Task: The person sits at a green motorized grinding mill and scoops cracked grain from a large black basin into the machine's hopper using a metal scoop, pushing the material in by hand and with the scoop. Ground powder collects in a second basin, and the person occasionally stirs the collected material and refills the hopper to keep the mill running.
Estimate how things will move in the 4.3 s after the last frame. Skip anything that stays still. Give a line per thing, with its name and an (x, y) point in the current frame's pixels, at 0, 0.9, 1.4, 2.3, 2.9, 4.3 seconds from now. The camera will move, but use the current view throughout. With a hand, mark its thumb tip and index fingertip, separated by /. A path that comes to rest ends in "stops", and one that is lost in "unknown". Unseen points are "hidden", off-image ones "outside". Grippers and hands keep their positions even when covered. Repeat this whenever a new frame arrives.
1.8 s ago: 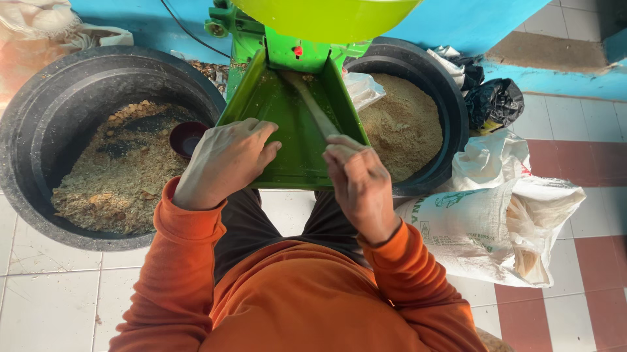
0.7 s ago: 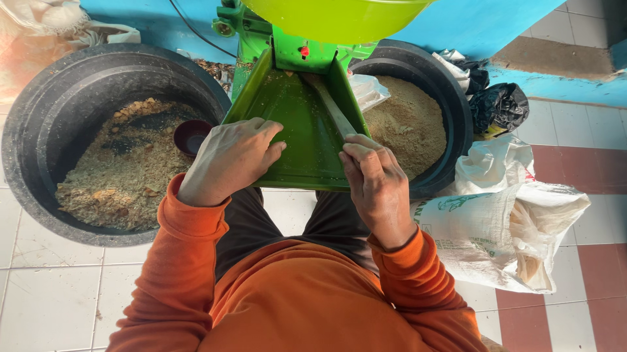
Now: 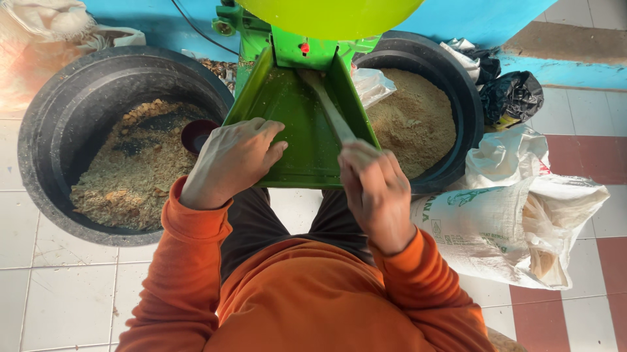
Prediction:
wooden spatula: (336, 119) (338, 116) (320, 127) (330, 111) (336, 120) (353, 138)
left hand: (283, 146)/(277, 129) (283, 146)/(277, 131) (283, 146)/(278, 129) (283, 146)/(277, 131) (284, 146)/(278, 130) (262, 120)/(264, 100)
right hand: (343, 156)/(346, 149) (347, 160)/(349, 152) (330, 167)/(338, 162) (332, 148)/(335, 139) (345, 158)/(349, 152) (421, 193)/(429, 187)

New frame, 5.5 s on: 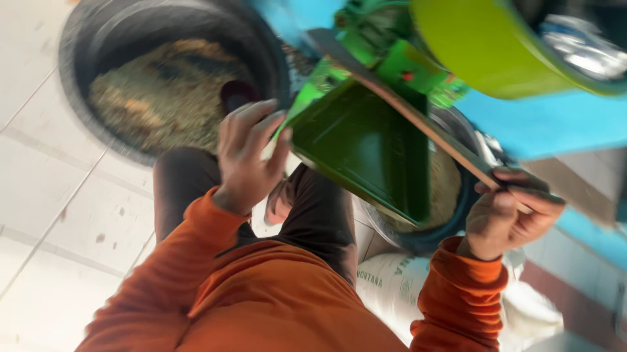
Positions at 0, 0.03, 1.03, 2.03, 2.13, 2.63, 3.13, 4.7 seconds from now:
wooden spatula: (416, 117) (415, 116) (427, 93) stops
black scoop bowl with dark red inside: (238, 99) (238, 99) (238, 99) (238, 99) (238, 99) (238, 99) (245, 84) (155, 38)
left hand: (281, 128)/(278, 115) (269, 136)/(265, 121) (214, 105)/(207, 94) (198, 118)/(188, 107) (198, 116)/(189, 104) (206, 123)/(196, 109) (207, 125)/(197, 111) (160, 76)/(148, 70)
right hand: (512, 198)/(526, 196) (499, 185)/(512, 184) (226, 105)/(230, 115) (212, 80)/(211, 79) (212, 79)/(212, 77) (244, 24)/(243, 25) (255, 91)/(265, 83) (165, 42)/(178, 31)

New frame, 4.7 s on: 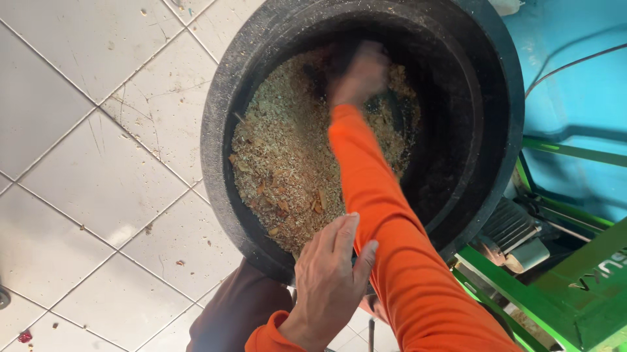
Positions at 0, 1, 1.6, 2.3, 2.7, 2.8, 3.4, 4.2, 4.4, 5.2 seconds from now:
black scoop bowl with dark red inside: (343, 65) (320, 121) (391, 121) (354, 188) (368, 194) (374, 196) (397, 241) outside outside outside
left hand: (373, 247)/(353, 217) (399, 247)/(385, 214) (392, 258)/(380, 221) (375, 264)/(368, 235) (375, 231)/(364, 194) (394, 235)/(377, 185) (491, 322)/(480, 227) unknown
right hand: (348, 64)/(375, 53) (326, 140)/(309, 120) (398, 142)/(387, 115) (371, 183)/(373, 164) (429, 197)/(402, 176) (440, 208)/(408, 182) (491, 288)/(448, 241) outside outside outside

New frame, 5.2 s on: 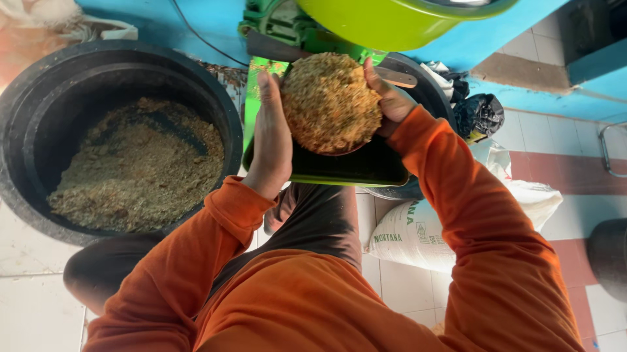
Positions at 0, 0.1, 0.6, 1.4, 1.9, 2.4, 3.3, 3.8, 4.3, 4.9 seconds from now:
wooden spatula: (286, 52) (286, 52) (286, 52) (286, 52) (286, 52) (286, 52) (286, 52) (286, 52) (286, 52) (330, 60)
black scoop bowl with dark red inside: (331, 106) (329, 106) (331, 91) (337, 98) (353, 88) (348, 97) (321, 78) (98, 110) (104, 157) (123, 181)
left hand: (259, 80)/(270, 70) (260, 80)/(269, 71) (260, 78)/(272, 72) (268, 79)/(281, 71) (275, 79)/(285, 73) (292, 111)/(288, 78) (253, 77)/(249, 79) (83, 150)/(82, 158) (114, 175)/(118, 181) (114, 162)/(115, 165)
right hand: (371, 61)/(330, 74) (373, 62)/(334, 67) (361, 91)/(362, 53) (337, 139)/(362, 90) (349, 131)/(390, 81) (344, 147)/(388, 102) (334, 153)/(368, 58) (352, 122)/(354, 112) (345, 138)/(317, 132) (379, 89)/(377, 69)

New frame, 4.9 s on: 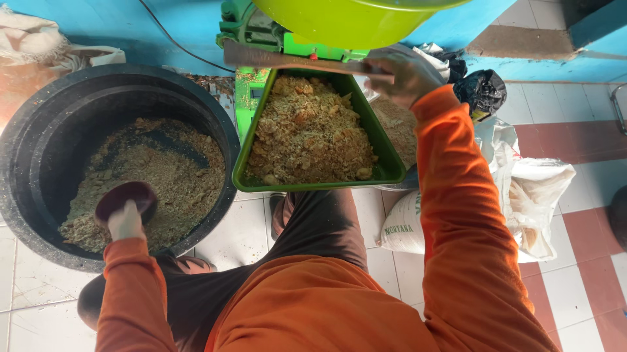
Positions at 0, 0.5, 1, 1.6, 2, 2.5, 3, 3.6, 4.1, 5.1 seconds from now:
wooden spatula: (312, 64) (382, 72) (356, 108) (359, 115) (385, 114) (377, 105) (343, 107) (360, 113) (345, 116) (360, 113)
black scoop bowl with dark red inside: (126, 205) (193, 152) stops
left hand: (115, 189)/(116, 191) (297, 137)/(283, 107) (293, 147)/(283, 124) (302, 142)/(289, 114) (305, 147)/(294, 123) (306, 149)/(296, 128) (307, 148)/(297, 130) (305, 148)/(296, 128) (304, 148)/(295, 128) (312, 147)/(307, 127)
right hand: (368, 85)/(363, 64) (455, 84)/(480, 79) (391, 131)/(420, 123) (375, 142)/(397, 137) (408, 135)/(430, 131) (410, 124)/(430, 117) (369, 139)/(386, 137) (382, 147)/(398, 145) (367, 149)/(385, 147) (382, 151)/(397, 151)

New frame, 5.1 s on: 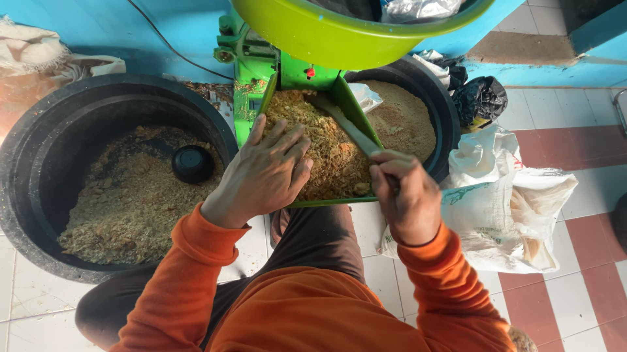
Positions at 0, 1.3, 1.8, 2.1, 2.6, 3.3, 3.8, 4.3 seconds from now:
wooden spatula: (356, 134) (403, 149) (363, 152) (356, 148) (339, 129) (355, 137) (373, 136) (364, 128)
left hand: (309, 162)/(304, 141) (308, 167)/(304, 149) (307, 168)/(303, 148) (307, 168)/(302, 148) (307, 166)/(302, 150) (306, 169)/(302, 153) (307, 168)/(303, 155) (307, 170)/(303, 158)
right hand: (379, 169)/(394, 169) (454, 172)/(472, 168) (383, 178)/(399, 182) (374, 175)/(388, 177) (346, 163)/(357, 159) (376, 170)/(386, 169) (410, 161)/(425, 156) (396, 155)/(410, 149)

